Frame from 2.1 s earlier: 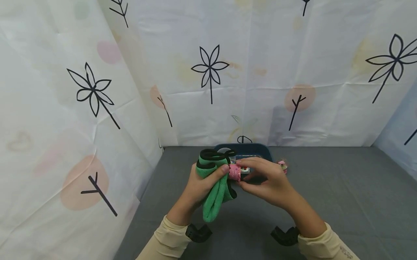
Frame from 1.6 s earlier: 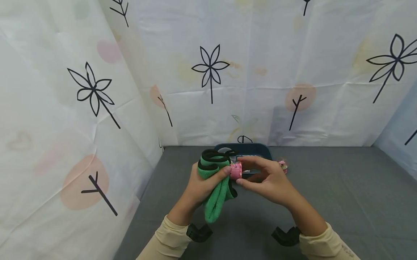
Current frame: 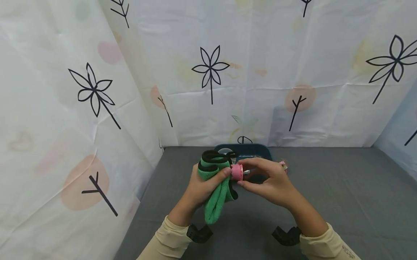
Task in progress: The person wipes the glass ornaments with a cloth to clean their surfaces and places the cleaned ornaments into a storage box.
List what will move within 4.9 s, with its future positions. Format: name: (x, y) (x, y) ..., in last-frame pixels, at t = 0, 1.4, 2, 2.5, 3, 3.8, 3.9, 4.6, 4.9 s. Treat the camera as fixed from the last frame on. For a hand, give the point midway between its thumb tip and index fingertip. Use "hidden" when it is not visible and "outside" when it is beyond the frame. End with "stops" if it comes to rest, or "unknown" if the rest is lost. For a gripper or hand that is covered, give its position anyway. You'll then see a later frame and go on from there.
small snow globe with pink base: (234, 172) (250, 171) (243, 174) (239, 174) (239, 172) stops

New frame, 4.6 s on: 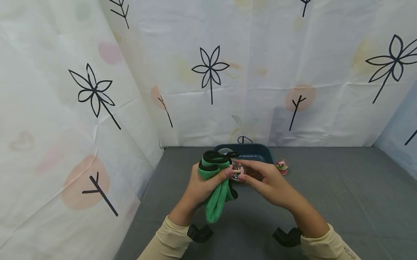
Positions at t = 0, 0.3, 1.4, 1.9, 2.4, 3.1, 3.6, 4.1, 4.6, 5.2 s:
small snow globe with pink base: (237, 171) (236, 171) (235, 172) (236, 172) (236, 172) (234, 172) (237, 171) (242, 165) (257, 155) (259, 159)
right hand: (237, 171) (238, 169) (237, 170) (238, 176) (237, 171) (239, 175) (238, 171) (250, 162) (261, 152) (259, 156)

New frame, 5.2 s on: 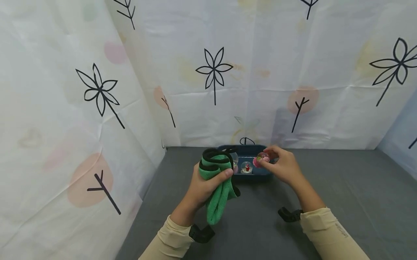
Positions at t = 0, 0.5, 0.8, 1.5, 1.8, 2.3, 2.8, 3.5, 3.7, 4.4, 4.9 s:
small snow globe with pink base: (262, 160) (261, 166) (260, 167) (262, 170) stops
small snow globe with pink base: (285, 169) (285, 169) (285, 169) (285, 169) (285, 169) (285, 169) (284, 169) (285, 167) (288, 160) (265, 159) (246, 174)
right hand: (262, 157) (260, 164) (259, 166) (260, 165) (267, 157) (281, 154) (283, 163) (283, 166) (283, 158) (265, 162) (245, 176)

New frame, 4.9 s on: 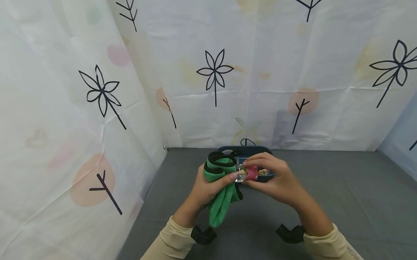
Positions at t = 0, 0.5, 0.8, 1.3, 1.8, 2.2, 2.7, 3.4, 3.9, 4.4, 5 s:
small snow globe with pink base: (246, 173) (239, 174) (238, 173) (236, 172) stops

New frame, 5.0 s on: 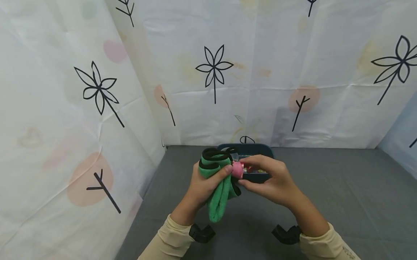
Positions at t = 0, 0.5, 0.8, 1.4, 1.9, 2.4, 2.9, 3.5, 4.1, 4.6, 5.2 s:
small snow globe with pink base: (235, 170) (233, 168) (234, 169) (235, 168) (235, 168) (236, 167) (253, 163) (246, 172) (244, 171) (241, 169) (241, 168)
right hand: (240, 174) (240, 171) (239, 174) (240, 170) (241, 171) (240, 168) (251, 156) (241, 175) (240, 174) (242, 172) (243, 168)

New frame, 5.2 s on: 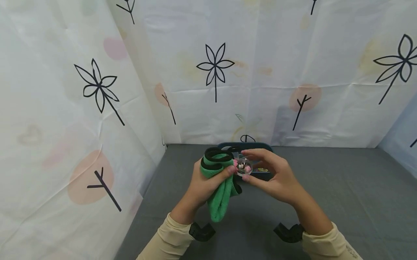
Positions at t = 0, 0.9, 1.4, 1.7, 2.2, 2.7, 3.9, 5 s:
small snow globe with pink base: (242, 167) (242, 167) (242, 167) (242, 167) (241, 167) (241, 170) (243, 168) (264, 149)
right hand: (244, 167) (244, 166) (243, 171) (244, 167) (244, 169) (243, 170) (245, 167) (266, 146)

